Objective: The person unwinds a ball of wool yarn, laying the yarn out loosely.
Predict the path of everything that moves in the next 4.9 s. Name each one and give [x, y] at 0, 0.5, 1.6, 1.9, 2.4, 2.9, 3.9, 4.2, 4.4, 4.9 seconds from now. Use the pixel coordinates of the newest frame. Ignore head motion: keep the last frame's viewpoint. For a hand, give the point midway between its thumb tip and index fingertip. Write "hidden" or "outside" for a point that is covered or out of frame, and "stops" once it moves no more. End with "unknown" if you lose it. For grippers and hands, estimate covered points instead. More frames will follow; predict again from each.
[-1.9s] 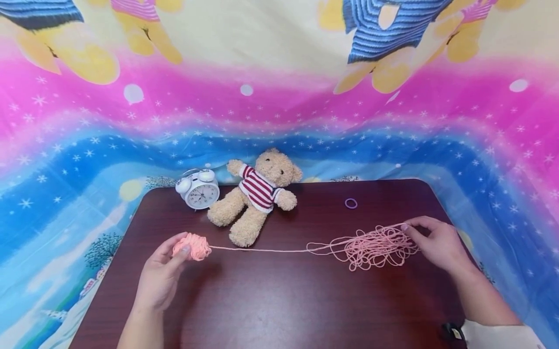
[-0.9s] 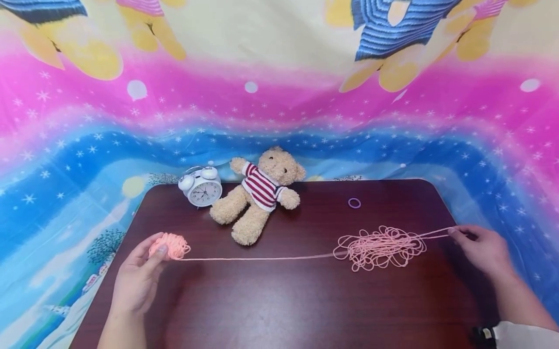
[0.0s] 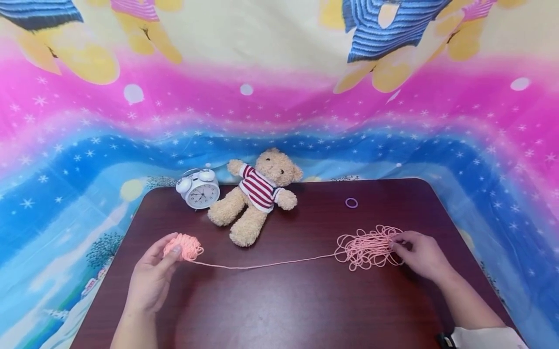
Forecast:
ball of pink wool yarn: [184, 246] [192, 246] [225, 242] [238, 244] [252, 243] [255, 242] [239, 245] [234, 243] [232, 244] [223, 244]
left hand: [176, 239] [185, 238] [218, 236] [231, 238] [246, 240] [247, 242] [231, 242] [227, 242] [225, 242] [214, 242]
right hand: [386, 242] [366, 243] [309, 247] [290, 255] [263, 265] [259, 265] [299, 244] [312, 241] [322, 237] [349, 230]

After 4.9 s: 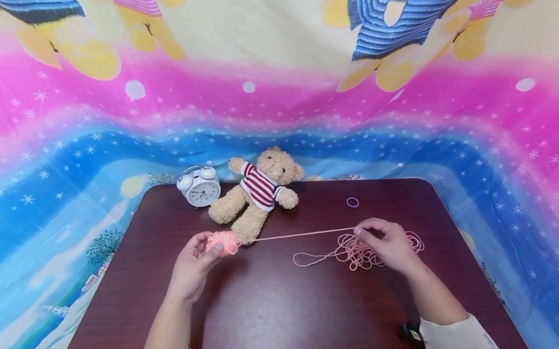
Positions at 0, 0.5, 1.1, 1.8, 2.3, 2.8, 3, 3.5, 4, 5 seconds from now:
ball of pink wool yarn: [224, 242] [217, 245] [208, 246] [196, 247] [191, 254] [182, 256] [182, 256] [181, 260] [171, 252] [187, 248]
left hand: [215, 240] [209, 242] [198, 243] [186, 244] [182, 247] [173, 248] [174, 248] [177, 248] [162, 245] [179, 239]
right hand: [351, 230] [375, 231] [394, 231] [415, 230] [421, 225] [426, 225] [430, 224] [432, 223] [439, 223] [380, 237]

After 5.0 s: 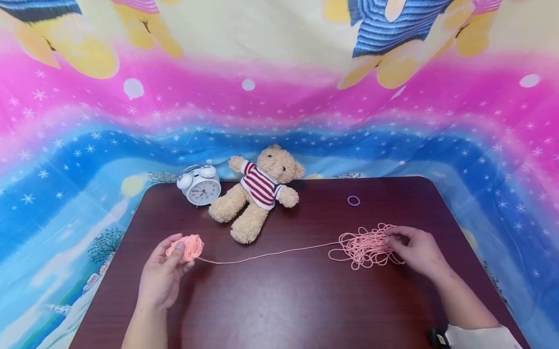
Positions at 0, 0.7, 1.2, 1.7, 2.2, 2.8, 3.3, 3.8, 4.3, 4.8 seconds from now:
ball of pink wool yarn: [187, 247] [215, 239] [235, 240] [254, 241] [254, 241] [248, 248] [239, 247] [227, 246] [219, 247] [209, 243]
left hand: [179, 238] [210, 236] [232, 237] [247, 236] [248, 236] [241, 243] [232, 242] [220, 241] [212, 241] [201, 238]
right hand: [381, 236] [333, 238] [296, 245] [266, 254] [253, 259] [278, 247] [299, 239] [320, 231] [340, 230] [360, 231]

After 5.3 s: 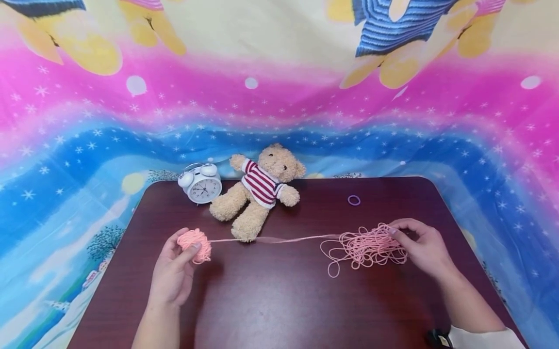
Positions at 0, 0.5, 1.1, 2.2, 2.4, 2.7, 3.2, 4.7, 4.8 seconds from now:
ball of pink wool yarn: [195, 244] [185, 245] [174, 245] [147, 243] [163, 240] [181, 239] [205, 239] [245, 241] [245, 241]
left hand: [190, 235] [177, 236] [160, 238] [130, 240] [146, 237] [165, 234] [190, 230] [237, 239] [238, 240]
right hand: [385, 230] [411, 229] [427, 228] [434, 226] [410, 227] [374, 238] [352, 240] [253, 253] [252, 253]

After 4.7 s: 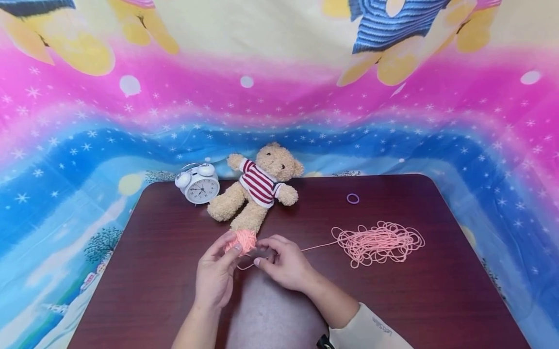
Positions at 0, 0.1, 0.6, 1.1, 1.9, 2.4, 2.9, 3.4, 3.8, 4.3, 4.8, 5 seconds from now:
ball of pink wool yarn: [243, 241] [243, 241] [240, 242] [237, 242] [224, 237] [214, 236] [206, 238] [199, 238] [192, 239] [182, 241] stops
left hand: [235, 240] [236, 240] [237, 242] [232, 242] [221, 237] [209, 236] [201, 237] [193, 237] [186, 237] [175, 239] stops
right hand: [252, 253] [251, 254] [257, 253] [274, 242] [309, 233] [337, 224] [369, 222] [406, 216] [436, 214] [457, 215] [452, 216] [434, 218]

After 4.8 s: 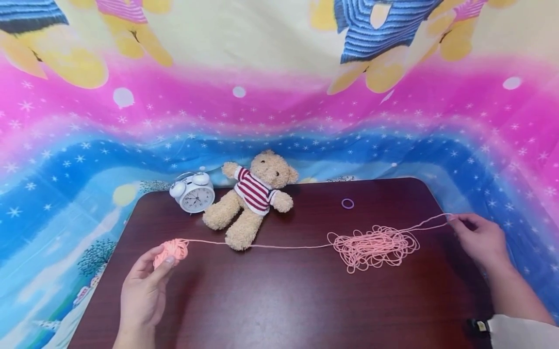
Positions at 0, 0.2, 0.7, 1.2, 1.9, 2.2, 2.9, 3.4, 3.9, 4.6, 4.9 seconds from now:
ball of pink wool yarn: [173, 251] [177, 251] [188, 250] [198, 248] [201, 247] [205, 246] [227, 250] [242, 252] [249, 254] [235, 254] [233, 254]
left hand: [166, 250] [170, 250] [181, 248] [191, 247] [196, 247] [200, 245] [222, 249] [237, 251] [244, 254] [231, 252] [227, 251]
right hand: [445, 218] [428, 220] [379, 238] [358, 242] [346, 245] [337, 244] [303, 247] [274, 255] [268, 254] [293, 248] [302, 243]

